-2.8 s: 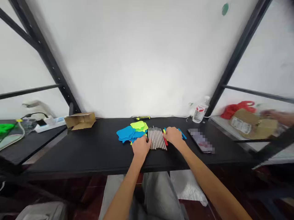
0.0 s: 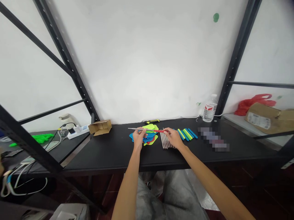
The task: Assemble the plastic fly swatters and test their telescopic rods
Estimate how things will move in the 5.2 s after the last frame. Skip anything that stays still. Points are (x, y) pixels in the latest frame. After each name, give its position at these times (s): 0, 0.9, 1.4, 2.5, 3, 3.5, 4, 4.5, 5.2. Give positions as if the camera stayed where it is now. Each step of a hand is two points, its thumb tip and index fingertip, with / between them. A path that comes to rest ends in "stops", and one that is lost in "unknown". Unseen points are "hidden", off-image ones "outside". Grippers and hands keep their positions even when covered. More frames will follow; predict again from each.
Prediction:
red plastic handle: (160, 131) (160, 130) (160, 131) (159, 132) (159, 131) (159, 131) (160, 131) (159, 133) (164, 136)
metal telescopic rod: (140, 130) (140, 129) (141, 129) (142, 130) (143, 130) (144, 131) (145, 131) (145, 130) (154, 130)
left hand: (146, 129)/(143, 129) (146, 128)/(143, 129) (147, 129)/(144, 130) (149, 130)/(147, 131) (150, 130)/(149, 130) (146, 128)/(147, 132) (147, 128)/(146, 133) (147, 128)/(146, 133) (153, 140)/(150, 138)
right hand: (165, 131)/(163, 131) (164, 133)/(163, 129) (164, 131)/(164, 132) (164, 132)/(163, 133) (165, 131)/(164, 133) (166, 131)/(165, 132) (166, 131)/(164, 133) (164, 133)/(163, 131) (161, 135)/(158, 133)

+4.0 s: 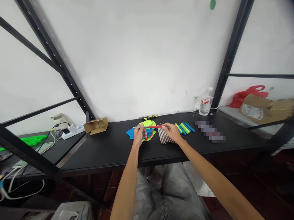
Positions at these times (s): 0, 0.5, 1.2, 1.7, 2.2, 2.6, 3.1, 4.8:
red plastic handle: (157, 126) (157, 128) (162, 132) (163, 131) (163, 131) (163, 131) (164, 129) (163, 116)
metal telescopic rod: (142, 127) (142, 127) (152, 126) (153, 125) (153, 125) (153, 124) (155, 122) (161, 109)
left hand: (144, 124)/(144, 129) (144, 124)/(144, 130) (151, 136)/(147, 134) (145, 139)/(142, 140) (144, 138)/(142, 140) (145, 139)/(142, 140) (142, 141)/(140, 144) (153, 119)/(154, 121)
right hand: (163, 126)/(162, 128) (161, 128)/(160, 126) (158, 131)/(156, 129) (159, 130)/(157, 128) (160, 130)/(157, 128) (160, 130)/(158, 128) (160, 128)/(159, 127) (162, 115)/(159, 118)

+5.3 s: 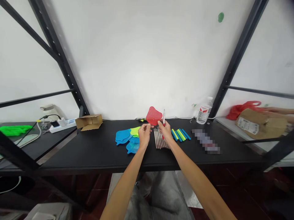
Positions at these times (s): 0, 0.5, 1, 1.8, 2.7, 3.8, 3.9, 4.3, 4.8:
red plastic handle: (164, 125) (161, 126) hidden hidden (153, 133) (153, 131) (153, 131) (153, 124) (153, 122)
metal telescopic rod: (164, 116) (159, 118) (143, 128) (144, 128) (146, 129) (142, 127) (142, 127) (142, 124) (145, 123)
red swatter head: (154, 116) (146, 121) (128, 123) (129, 120) (133, 120) (124, 121) (124, 121) (125, 123) (132, 124)
left hand: (150, 124)/(152, 126) (149, 126)/(148, 125) (135, 123)/(135, 123) (137, 124)/(137, 124) (142, 124)/(142, 125) (134, 123)/(133, 122) (133, 123)/(133, 123) (133, 125)/(133, 126) (139, 138)/(139, 136)
right hand: (158, 121)/(159, 120) (158, 124)/(155, 123) (150, 133)/(148, 130) (150, 132)/(147, 129) (151, 132)/(149, 131) (152, 130)/(149, 131) (152, 130)/(149, 132) (155, 124)/(153, 124) (154, 123)/(153, 123)

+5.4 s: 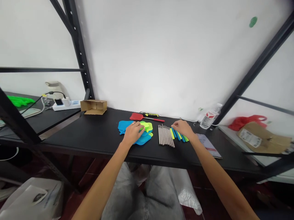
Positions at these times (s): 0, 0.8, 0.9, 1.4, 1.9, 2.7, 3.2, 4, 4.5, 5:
neon yellow plastic handle: (172, 133) (174, 134) (174, 134) (173, 122) (168, 117) (164, 123) (164, 124) (165, 125) (162, 128) (168, 127)
metal telescopic rod: (159, 134) (159, 134) (159, 134) (159, 131) (149, 115) (142, 118) (145, 121) (148, 121) (150, 122) (155, 121)
left hand: (144, 128)/(144, 128) (162, 136)/(158, 134) (161, 136)/(158, 134) (157, 137)/(156, 133) (154, 120)/(153, 122) (150, 119)/(148, 119) (149, 118)/(150, 118) (148, 118)/(150, 121) (154, 122)/(153, 122) (145, 128)/(143, 127)
right hand: (173, 126)/(173, 127) (174, 135)/(175, 132) (173, 135)/(175, 132) (173, 124)/(172, 127) (171, 119)/(167, 121) (167, 125)/(164, 126) (163, 127)/(162, 125) (164, 126)/(160, 126) (160, 128)/(157, 129) (162, 127)/(160, 126)

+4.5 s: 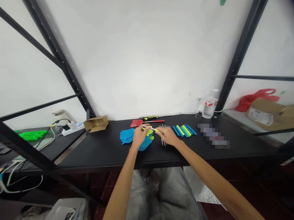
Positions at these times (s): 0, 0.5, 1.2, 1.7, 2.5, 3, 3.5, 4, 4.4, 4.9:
neon yellow plastic handle: (157, 131) (163, 129) (163, 130) (162, 132) (162, 132) (159, 131) (159, 130) (158, 118) (155, 121) (157, 121)
metal telescopic rod: (147, 127) (152, 125) (151, 126) (151, 128) (152, 128) (147, 127) (147, 127) (149, 118) (146, 122) (147, 122)
neon yellow swatter head: (147, 131) (143, 130) (131, 120) (132, 123) (135, 121) (130, 122) (128, 121) (136, 115) (135, 123) (135, 122)
left hand: (149, 127)/(149, 127) (144, 134)/(142, 133) (137, 124)/(136, 126) (141, 126)/(142, 126) (145, 126)/(146, 121) (140, 123)/(141, 120) (138, 122)/(140, 121) (129, 130)/(129, 129) (129, 135)/(129, 134) (130, 137)/(130, 135)
right hand: (157, 131)/(156, 132) (160, 129)/(158, 129) (159, 130)/(157, 130) (158, 132)/(157, 132) (159, 131)/(158, 136) (156, 132)/(155, 130) (157, 130)/(156, 129) (163, 119)/(161, 118) (160, 120)/(159, 120) (164, 118)/(163, 117)

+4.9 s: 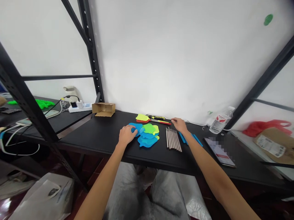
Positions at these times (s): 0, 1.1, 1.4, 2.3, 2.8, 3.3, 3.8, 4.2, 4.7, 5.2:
blue plastic handle: (182, 137) (182, 137) (182, 137) (181, 127) (170, 128) stops
metal telescopic rod: (167, 138) (167, 138) (167, 138) (160, 125) (147, 122) (148, 122) (149, 123) (151, 124) (153, 124) (154, 124)
left hand: (136, 130)/(136, 128) (141, 129)/(139, 127) (161, 133)/(160, 134) (163, 129)/(162, 131) (156, 122)/(153, 122) (157, 122)/(155, 123) (158, 123)/(158, 126) (164, 127)/(162, 128) (156, 121)/(156, 124) (152, 119)/(152, 122)
right hand: (173, 120)/(171, 120) (182, 134)/(182, 134) (183, 135)/(183, 135) (182, 130)/(182, 130) (170, 129)/(168, 128) (171, 130)/(169, 128) (171, 129)/(169, 128) (170, 130)/(167, 129) (172, 129)/(169, 128) (171, 129)/(170, 125)

